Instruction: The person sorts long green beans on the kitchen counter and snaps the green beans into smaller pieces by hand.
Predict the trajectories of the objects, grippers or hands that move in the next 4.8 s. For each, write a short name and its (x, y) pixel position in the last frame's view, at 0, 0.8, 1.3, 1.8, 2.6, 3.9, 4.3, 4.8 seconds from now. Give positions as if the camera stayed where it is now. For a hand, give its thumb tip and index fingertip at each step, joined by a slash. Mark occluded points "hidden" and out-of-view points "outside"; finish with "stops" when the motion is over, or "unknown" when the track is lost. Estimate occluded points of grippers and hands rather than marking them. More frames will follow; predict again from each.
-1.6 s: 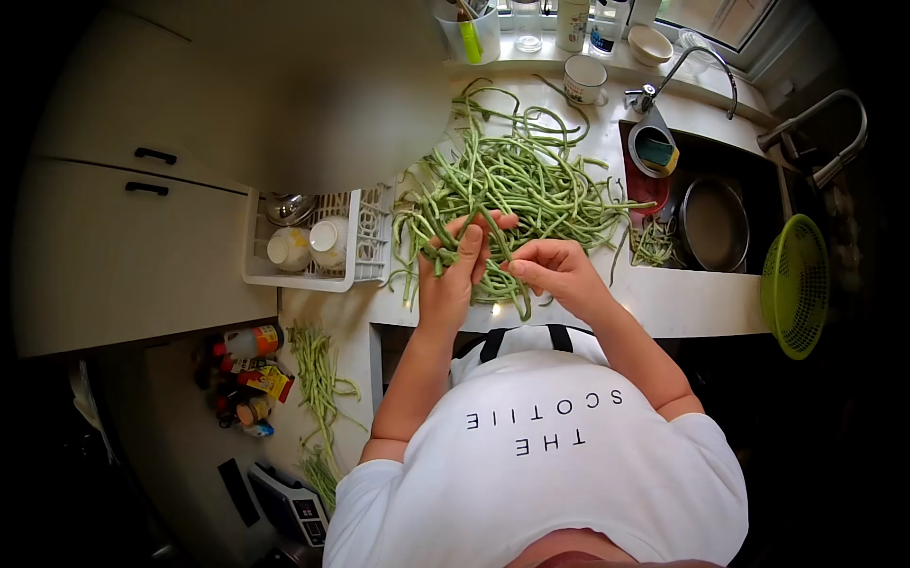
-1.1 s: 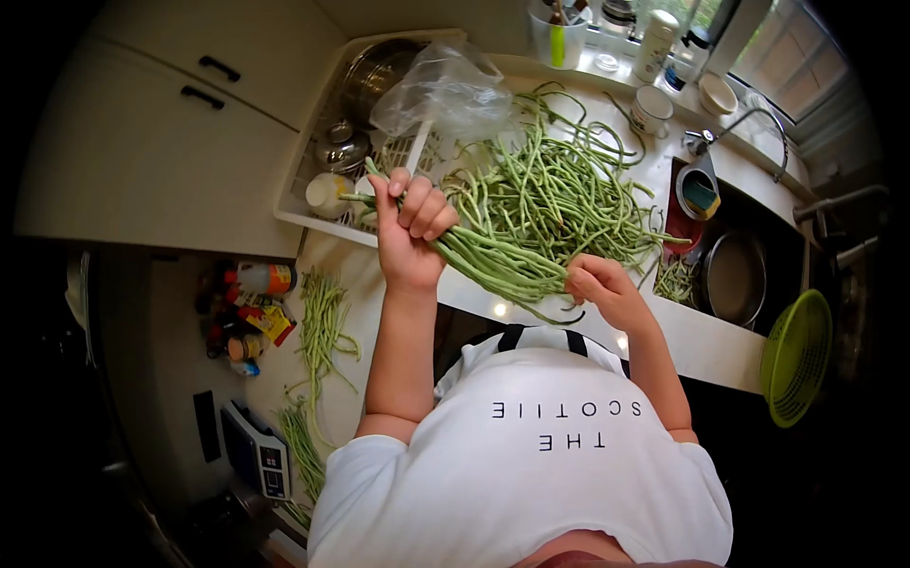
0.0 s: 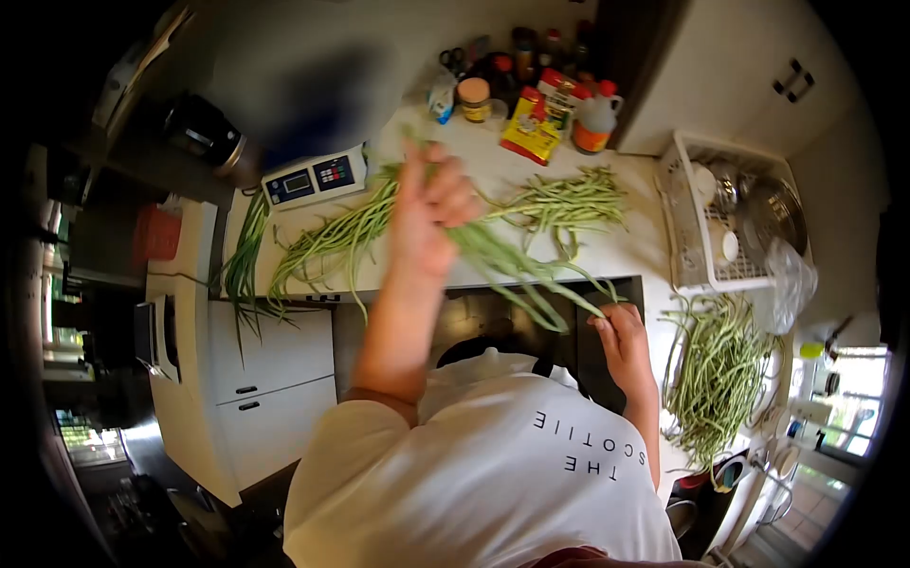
bunch of long green beans: (491, 256) (346, 218) (362, 215) (362, 215) (362, 215) hidden hidden hidden
left hand: (411, 145)/(439, 163) (383, 181)/(374, 173) (403, 200)/(382, 172) (477, 221)/(477, 197) (683, 381)/(705, 383) (829, 465)/(806, 469) (828, 477)/(807, 482) (824, 457)/(811, 450)
right hand: (596, 323)/(597, 321) (530, 288)/(529, 290) (547, 303)/(545, 305) (598, 362)/(603, 367) (679, 457)/(684, 448) (687, 454)/(691, 450) (675, 448)/(681, 445) (685, 399)/(684, 399)

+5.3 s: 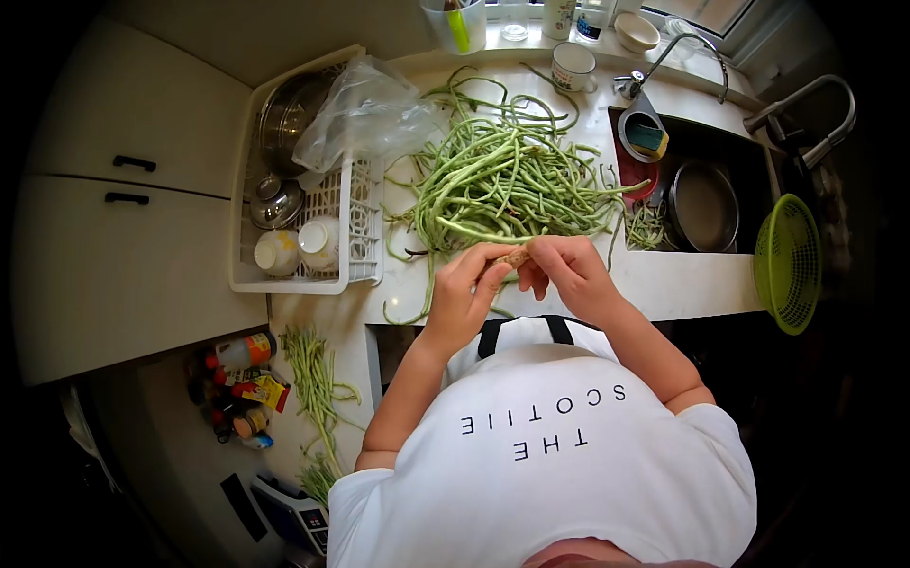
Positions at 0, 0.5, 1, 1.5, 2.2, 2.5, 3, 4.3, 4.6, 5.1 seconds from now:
pale green bean: (512, 258) (513, 261) (518, 283) (519, 268) (520, 253) (518, 249) (505, 253) (503, 230) (510, 222) (518, 241)
left hand: (508, 264)/(512, 249) (509, 263)/(504, 267) (494, 244)/(504, 260) (490, 240)/(505, 261) (524, 255)/(516, 250) (524, 249)/(519, 250) (449, 226)/(469, 229) (496, 220)/(513, 199) (503, 220)/(521, 233) (516, 242)/(511, 237)
right hand: (531, 246)/(513, 268) (528, 262)/(520, 248) (572, 217)/(575, 240) (602, 233)/(599, 207) (536, 257)/(537, 248) (533, 244)/(531, 257) (598, 224)/(591, 206) (528, 287)/(523, 288) (521, 273)/(523, 266) (531, 246)/(533, 239)

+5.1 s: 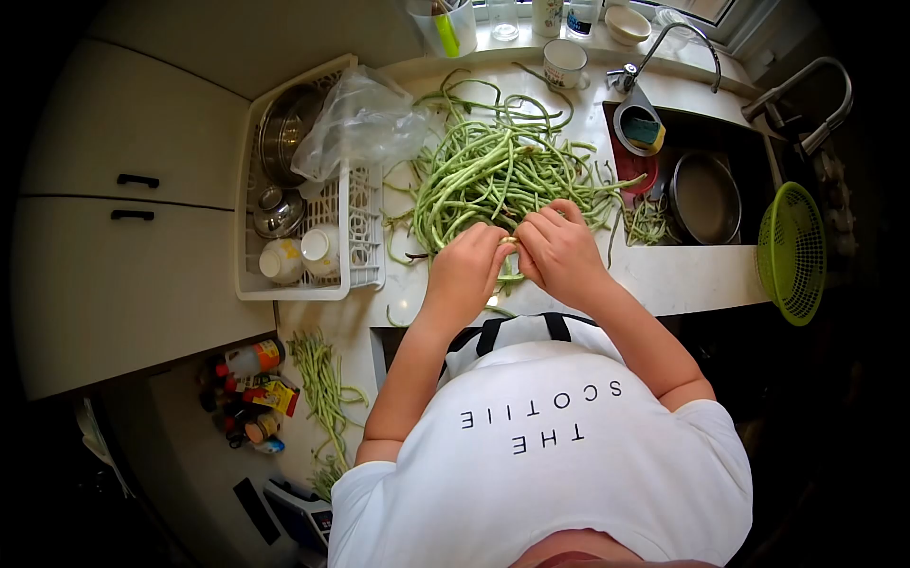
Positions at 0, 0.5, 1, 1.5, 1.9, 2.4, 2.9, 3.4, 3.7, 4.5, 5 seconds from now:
pale green bean: (509, 243) (505, 251) (482, 255) (490, 243) (465, 237) (312, 331) (319, 360) (429, 264) (431, 242) stops
long blemished green bean: hidden hidden hidden hidden hidden (490, 216) (439, 224) (510, 224) (556, 224) (531, 309) (537, 299)
left hand: (507, 244)/(502, 239) (500, 242)/(510, 252) (407, 206)/(428, 212) (415, 205)/(435, 188) (411, 214)/(426, 201) (313, 324)/(319, 316) (330, 338)/(339, 327) (447, 252)/(462, 243) (444, 226)/(462, 208) (455, 219)/(478, 235) (460, 223)/(480, 216)
right hand: (523, 247)/(524, 240) (525, 234)/(523, 261) (660, 182)/(662, 166) (552, 236)/(536, 238) (529, 246)/(518, 261) (502, 222)/(494, 208) (454, 204)/(452, 182) (597, 166)/(574, 112) (566, 232)/(541, 207) (578, 221)/(572, 261) (587, 214)/(581, 250)

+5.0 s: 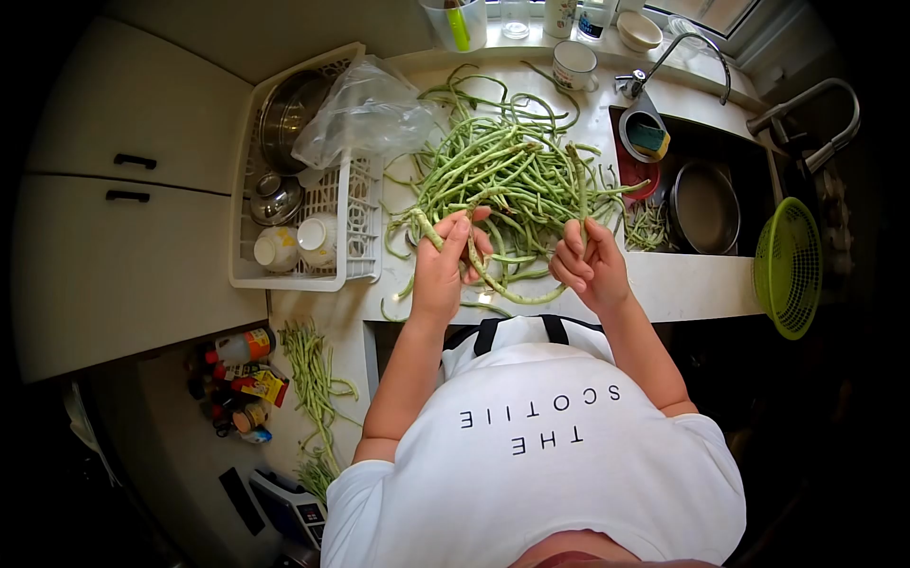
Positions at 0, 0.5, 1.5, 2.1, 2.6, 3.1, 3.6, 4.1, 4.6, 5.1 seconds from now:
pale green bean: (431, 233) (454, 238) (382, 252) (355, 250) (351, 253) (324, 276) (345, 268) (436, 242) (450, 244) (482, 270)
long blemished green bean: (537, 300) (515, 253) (500, 228) (448, 231) (458, 245) (402, 275) (395, 304) (448, 233) (460, 234) (492, 262)
curled long green bean: hidden hidden hidden (485, 211) (485, 211) (485, 211) (481, 213) (484, 266) (498, 234) (512, 250)
left hand: (464, 219)/(484, 213) (504, 229)/(516, 215) (394, 216)/(407, 199) (282, 231)/(283, 206) (279, 233)/(278, 202) (282, 251)/(289, 227) (359, 246)/(381, 244) (474, 235)/(479, 216) (485, 235)/(492, 216) (499, 256)/(509, 233)
right hand: (591, 217)/(584, 253) (516, 275)/(526, 282) (543, 244)/(534, 230) (597, 240)/(579, 265) (606, 253)/(594, 255) (532, 271)/(521, 261) (503, 232)/(491, 212) (505, 245)/(494, 217) (502, 247)/(492, 237) (538, 253)/(537, 240)

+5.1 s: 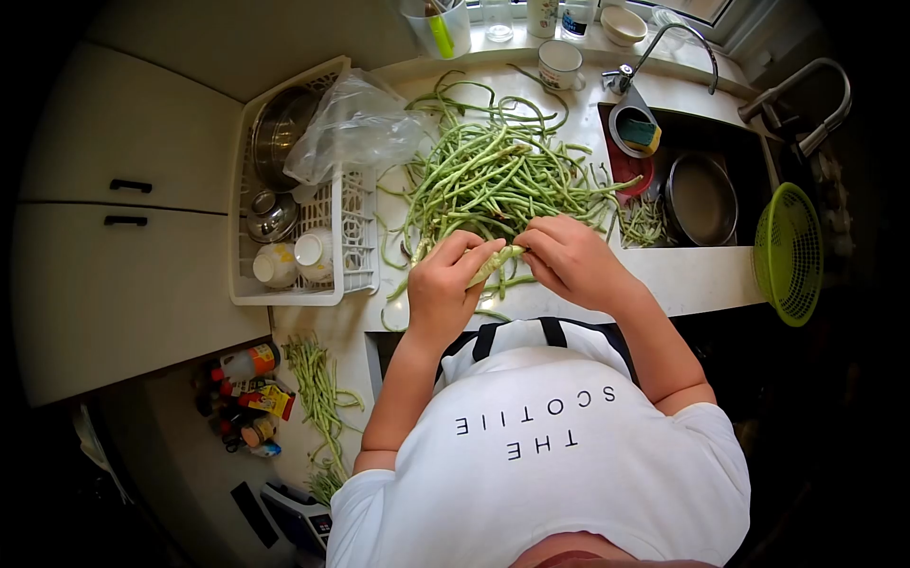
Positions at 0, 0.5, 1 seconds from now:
pale green bean: (473, 278) (480, 273) (442, 253)
long blemished green bean: (483, 270) (488, 265) (456, 241)
curled long green bean: (503, 257) (503, 259) (483, 244)
left hand: (490, 263)/(499, 241) (498, 267)/(498, 248) (478, 246)/(478, 234)
right hand: (529, 258)/(527, 246) (525, 263)/(527, 256) (628, 189)/(616, 204)

